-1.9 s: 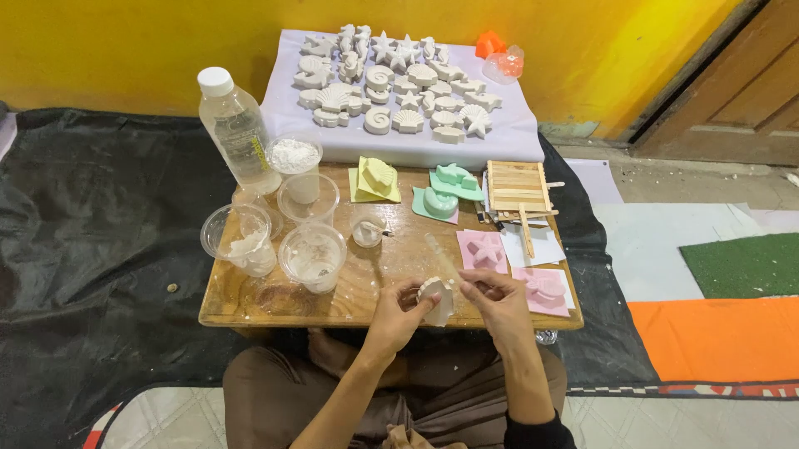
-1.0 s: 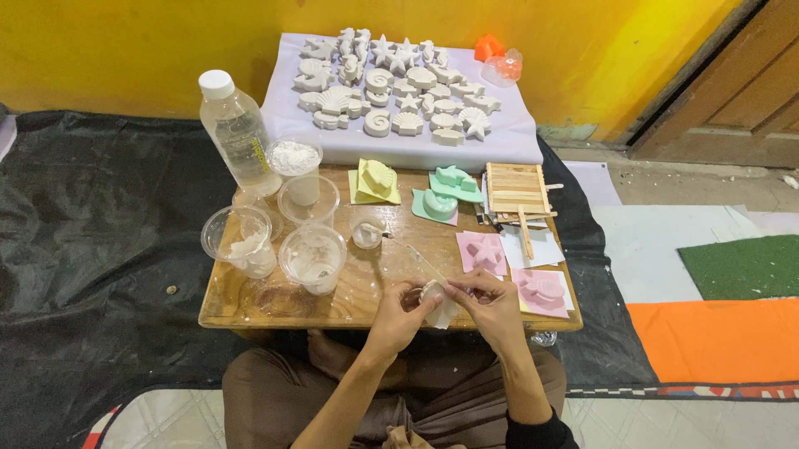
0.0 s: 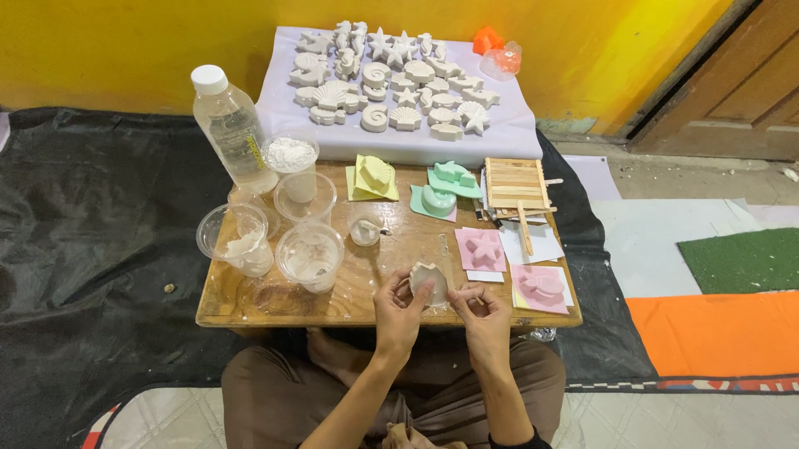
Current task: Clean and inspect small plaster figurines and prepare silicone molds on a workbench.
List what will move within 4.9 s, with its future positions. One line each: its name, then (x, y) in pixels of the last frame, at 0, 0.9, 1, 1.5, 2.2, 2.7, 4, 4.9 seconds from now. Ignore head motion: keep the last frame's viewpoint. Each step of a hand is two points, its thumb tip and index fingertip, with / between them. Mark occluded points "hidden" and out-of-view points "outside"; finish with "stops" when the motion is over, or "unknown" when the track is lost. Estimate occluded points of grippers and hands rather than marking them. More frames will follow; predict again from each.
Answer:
wooden craft stick: (447, 264) (470, 262) (472, 260) (450, 259) (452, 259) (470, 259) (462, 264) (461, 263)
left hand: (433, 282)/(425, 273) (426, 276)/(413, 266) (419, 274)/(407, 268) (426, 275)/(418, 264) (428, 279)/(414, 271) (429, 278)/(414, 263) (431, 279)/(421, 271) (428, 277)/(418, 274)
right hand: (448, 292)/(452, 301) (466, 290)/(469, 300) (465, 292)/(466, 297) (448, 288)/(448, 293) (445, 287)/(445, 296) (456, 289)/(457, 292) (437, 289)/(445, 293) (435, 289)/(443, 294)

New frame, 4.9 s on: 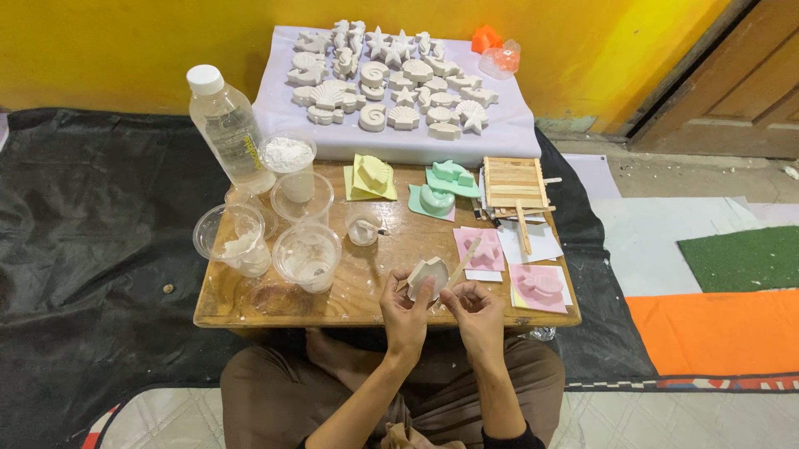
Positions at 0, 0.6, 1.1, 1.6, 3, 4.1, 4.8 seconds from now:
white plaster scallop shell: (428, 278) (427, 276) (428, 277) (427, 277) (438, 279) (434, 269) (438, 265)
wooden craft stick: (463, 264) (461, 264) (462, 266) (461, 262) (462, 248) (446, 290) (446, 290)
left hand: (430, 279)/(420, 276) (426, 277)/(416, 277) (429, 278)/(416, 285) (428, 278)/(415, 282) (443, 283)/(427, 274) (424, 284)/(445, 285) (417, 278)/(419, 250)
right hand: (436, 290)/(445, 296) (438, 289)/(445, 296) (436, 294)/(442, 299) (444, 292)/(451, 296) (455, 277)/(462, 278) (464, 273)/(451, 277) (458, 263)/(448, 257)

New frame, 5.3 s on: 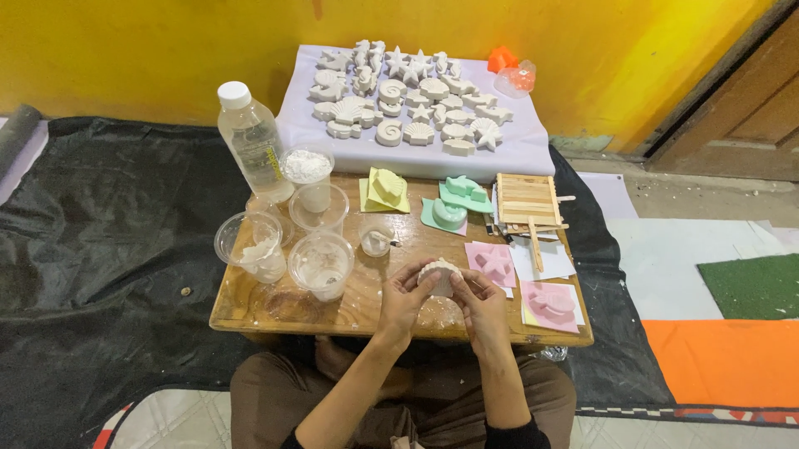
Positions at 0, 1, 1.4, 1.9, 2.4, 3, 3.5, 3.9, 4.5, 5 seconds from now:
white plaster scallop shell: (439, 277) (439, 278) (465, 210) (411, 133) (380, 150) (382, 146) (396, 129) (410, 121) (406, 129) (413, 130)
left hand: (443, 274)/(434, 257) (436, 276)/(432, 272) (427, 284)/(418, 281) (405, 325)/(406, 346) (411, 343)/(410, 350) stops
right hand: (454, 275)/(454, 270) (449, 283)/(453, 266) (473, 212)/(478, 203) (419, 139)/(421, 130) (388, 159)/(394, 149) (388, 157)/(393, 146) (409, 130)/(411, 129) (413, 123)/(427, 124) (412, 125)/(418, 131) (464, 88)/(471, 88)

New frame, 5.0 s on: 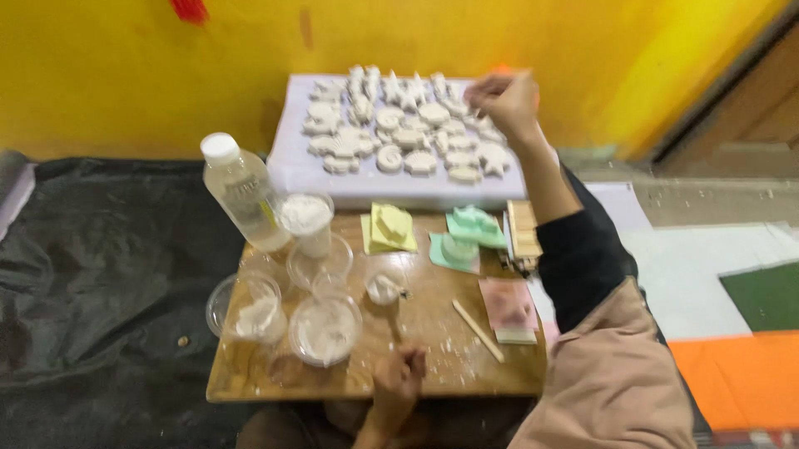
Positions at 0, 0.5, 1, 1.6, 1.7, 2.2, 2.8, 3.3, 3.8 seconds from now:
wooden craft stick: (477, 329) (477, 329) (476, 324) (481, 327) (471, 331) (418, 321) (409, 326) (369, 330) (368, 332)
clear plastic cup coated with plaster residue: (325, 329) (325, 329) (325, 329) (325, 329) (325, 329) (325, 329) (333, 327) (284, 371) (269, 369)
left hand: (422, 355)/(420, 352) (413, 353)/(418, 345) (387, 384)/(391, 381) (340, 389)/(342, 393) (340, 390)/(342, 394) (334, 389)/(336, 391) (361, 339)/(310, 328) (329, 372)/(253, 365) (320, 367)/(241, 359)
right hand: (462, 94)/(468, 94) (499, 341)/(491, 326) (493, 338)/(496, 342) (483, 350)/(484, 346) (473, 355)/(474, 352) (433, 344)/(434, 344) (401, 357)/(403, 355) (369, 358)/(372, 360) (366, 360)/(367, 361)

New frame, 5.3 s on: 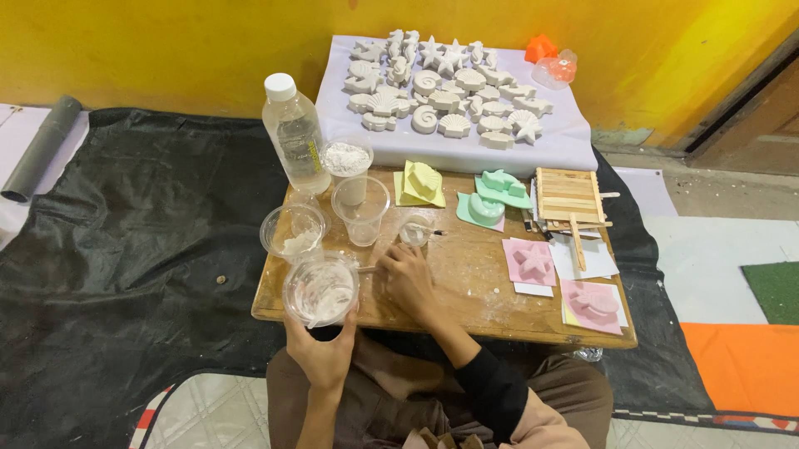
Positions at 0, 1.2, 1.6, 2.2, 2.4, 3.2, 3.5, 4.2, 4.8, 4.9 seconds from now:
wooden craft stick: (370, 269) (431, 276) (475, 273) (527, 269) (501, 268) (489, 277) stops
clear plastic cup coated with plaster residue: (321, 289) (373, 265) (365, 255) (350, 265) stops
left hand: (353, 308)/(291, 290) (395, 290)/(348, 265) (388, 279)/(343, 260) (424, 298)/(416, 299) (419, 288)/(415, 286) (421, 288)/(418, 292) stops
right hand: (382, 264)/(378, 266) (449, 291)/(451, 290) (489, 287)/(490, 290) (522, 289)/(522, 289) (509, 288)/(510, 287) (526, 292)/(537, 283) (525, 281)/(560, 255) (524, 283)/(543, 259) stops

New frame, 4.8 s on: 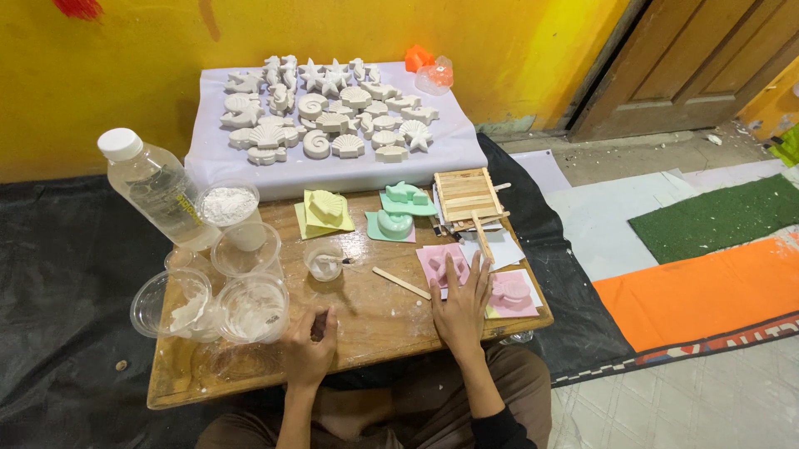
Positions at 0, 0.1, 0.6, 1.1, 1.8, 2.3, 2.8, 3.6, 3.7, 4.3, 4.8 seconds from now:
right hand: (434, 282)/(447, 254) (434, 282)/(448, 254) (434, 281)/(447, 254) (434, 281)/(447, 254) (434, 282)/(448, 254) (434, 282)/(447, 254) (434, 282)/(448, 253) (449, 287)/(459, 261) (453, 292)/(461, 262) (448, 301)/(451, 292) (448, 293)/(448, 288)

